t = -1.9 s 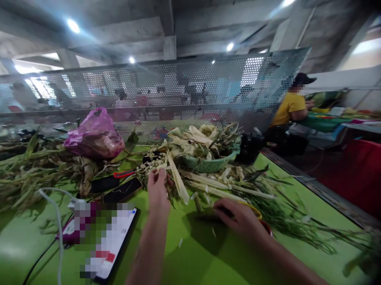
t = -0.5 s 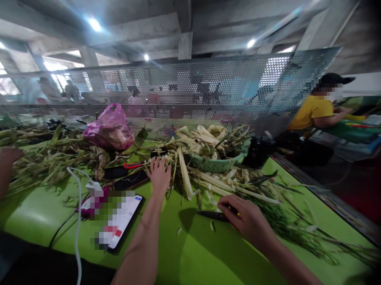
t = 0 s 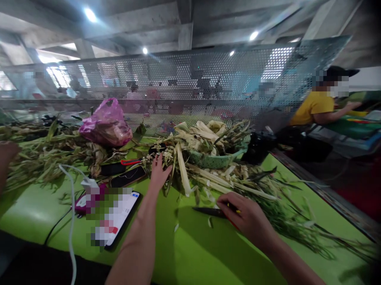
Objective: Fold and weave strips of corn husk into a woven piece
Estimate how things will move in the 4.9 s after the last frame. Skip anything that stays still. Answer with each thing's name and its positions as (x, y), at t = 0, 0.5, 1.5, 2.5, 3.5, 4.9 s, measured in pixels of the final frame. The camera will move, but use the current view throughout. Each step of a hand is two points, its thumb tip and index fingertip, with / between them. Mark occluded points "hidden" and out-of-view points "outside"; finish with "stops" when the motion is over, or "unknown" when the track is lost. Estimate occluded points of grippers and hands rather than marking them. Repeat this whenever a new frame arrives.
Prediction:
red and yellow handled scissors: (224, 213) (231, 216) stops
pale corn husk split into strips: (183, 170) (183, 170) (180, 167) (190, 175) (199, 173) (209, 168)
left hand: (170, 165)/(162, 154) (169, 164)/(161, 155) (185, 170)/(180, 162) (202, 178)/(198, 176) (213, 186)/(210, 181) (214, 189)/(215, 189)
right hand: (219, 204)/(218, 206) (231, 186)/(227, 184) (222, 183)/(219, 178) (218, 186)/(217, 177) (212, 191)/(214, 190) (214, 188)/(213, 187)

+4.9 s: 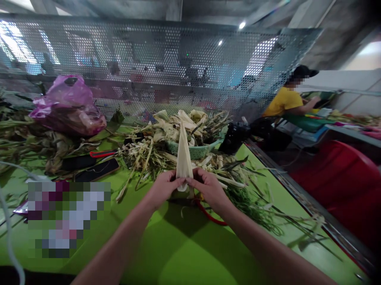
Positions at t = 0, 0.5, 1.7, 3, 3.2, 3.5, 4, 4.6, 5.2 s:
pale corn husk split into strips: (184, 158) (182, 160) (150, 150) (179, 163) (180, 162) (182, 161) (185, 161) (185, 162) (155, 161)
left hand: (187, 179)/(189, 179) (187, 182)/(189, 182) (160, 163)/(160, 161) (187, 180)/(189, 177) (186, 181)/(190, 178) (186, 179)/(189, 176) (187, 181)/(189, 179) (186, 178)/(186, 177) (160, 164)/(158, 163)
right hand: (187, 179)/(187, 178) (187, 180)/(190, 183) (213, 159)/(211, 159) (189, 180)/(190, 181) (190, 181)/(190, 181) (190, 181)/(190, 181) (189, 183)/(190, 183) (187, 181)/(189, 182) (238, 168)/(238, 165)

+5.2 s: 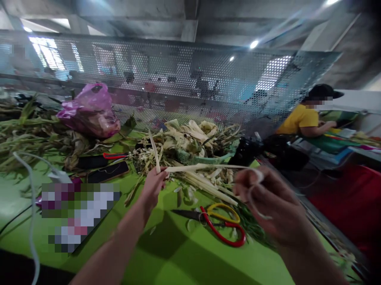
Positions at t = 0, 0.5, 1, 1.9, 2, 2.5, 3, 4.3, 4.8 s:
pale corn husk split into strips: (167, 168) (175, 159) (195, 170) (204, 174) (204, 173) (203, 176) (200, 177) (200, 176) (198, 173)
left hand: (170, 172)/(168, 171) (182, 175)/(178, 177) (195, 186)/(197, 186) (186, 186)/(194, 180) (189, 190)/(195, 182) (198, 188)/(193, 182) (198, 186)/(194, 183) (189, 181)/(184, 182) (193, 184)/(191, 183)
right hand: (254, 185)/(254, 182) (229, 186)/(228, 185) (196, 189)/(203, 190) (205, 186)/(203, 183) (205, 187)/(202, 183) (200, 191)/(200, 187) (201, 190)/(200, 185) (204, 187)/(204, 182) (196, 193)/(197, 189)

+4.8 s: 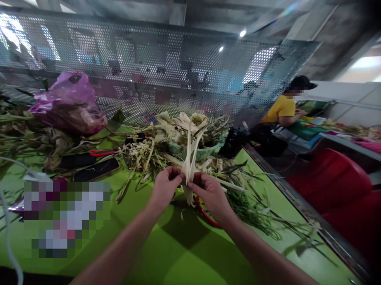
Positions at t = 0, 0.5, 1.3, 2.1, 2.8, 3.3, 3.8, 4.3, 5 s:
pale corn husk split into strips: (190, 165) (185, 164) (181, 164) (174, 171) (163, 161) (166, 161) (166, 156) (169, 154) (171, 154)
left hand: (185, 175)/(183, 175) (190, 178)/(187, 177) (188, 180)/(185, 174) (182, 176)/(179, 174) (172, 167)/(167, 166) (175, 169)/(170, 168) (176, 169)/(175, 167) (178, 169)/(178, 167) (179, 174)/(182, 168)
right hand: (188, 184)/(189, 180) (190, 183)/(192, 183) (193, 183)/(193, 185) (193, 185)/(195, 187) unknown

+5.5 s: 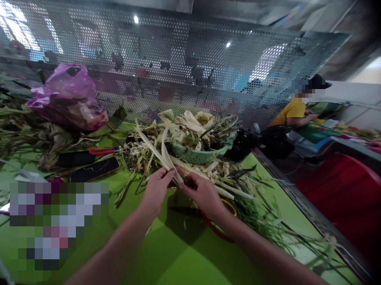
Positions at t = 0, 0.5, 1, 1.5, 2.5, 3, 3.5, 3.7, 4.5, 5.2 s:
red and yellow handled scissors: (204, 215) (204, 215) (204, 215) (204, 215) (209, 213) (203, 204) (197, 194) (196, 195) (196, 192) (214, 234)
pale corn husk split into strips: (166, 160) (160, 160) (162, 159) (168, 158) (155, 154) (150, 154) (152, 157) (151, 157) (148, 158) (142, 173)
left hand: (178, 170)/(181, 170) (175, 168)/(177, 168) (176, 170)/(177, 169) (174, 182)/(177, 179) (174, 168)/(173, 172) (169, 165)/(169, 170) (170, 166)/(172, 170) (170, 165)/(171, 170) (171, 165)/(171, 171) (163, 164)/(169, 169)
right hand: (180, 185)/(186, 187) (184, 183)/(186, 187) (186, 184)/(187, 190) (191, 186)/(192, 191) (234, 229)/(214, 205) unknown

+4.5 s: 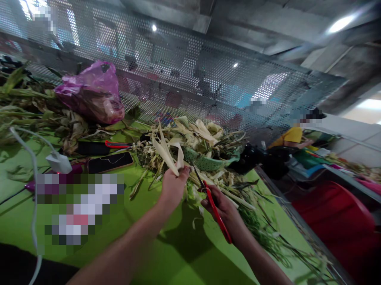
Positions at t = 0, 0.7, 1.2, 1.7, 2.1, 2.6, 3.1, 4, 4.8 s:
red and yellow handled scissors: (209, 196) (223, 237) (227, 239) stops
pale corn husk split into strips: (170, 158) (163, 171) (180, 150) (188, 155) (193, 158) (188, 155) (201, 164) (197, 160) (198, 162)
narrow pale corn husk strips: hidden (200, 179) (204, 177) (209, 174) (198, 175) (204, 179) (203, 171) (205, 172) (211, 171)
left hand: (192, 167)/(190, 173) (184, 165)/(187, 170) (188, 170)/(187, 169) (198, 176)/(194, 178) (200, 179)/(196, 180) (200, 179)/(192, 182) (205, 186)/(200, 185) (202, 188)/(197, 186) (197, 185)/(194, 185)
right hand: (202, 199)/(199, 190) (239, 246)/(223, 230) (217, 188)/(214, 185) (216, 181)/(215, 182) (203, 188)/(203, 183) (205, 187)/(206, 191) (205, 185)/(206, 190) (204, 190)/(205, 192) (217, 179)/(216, 182)

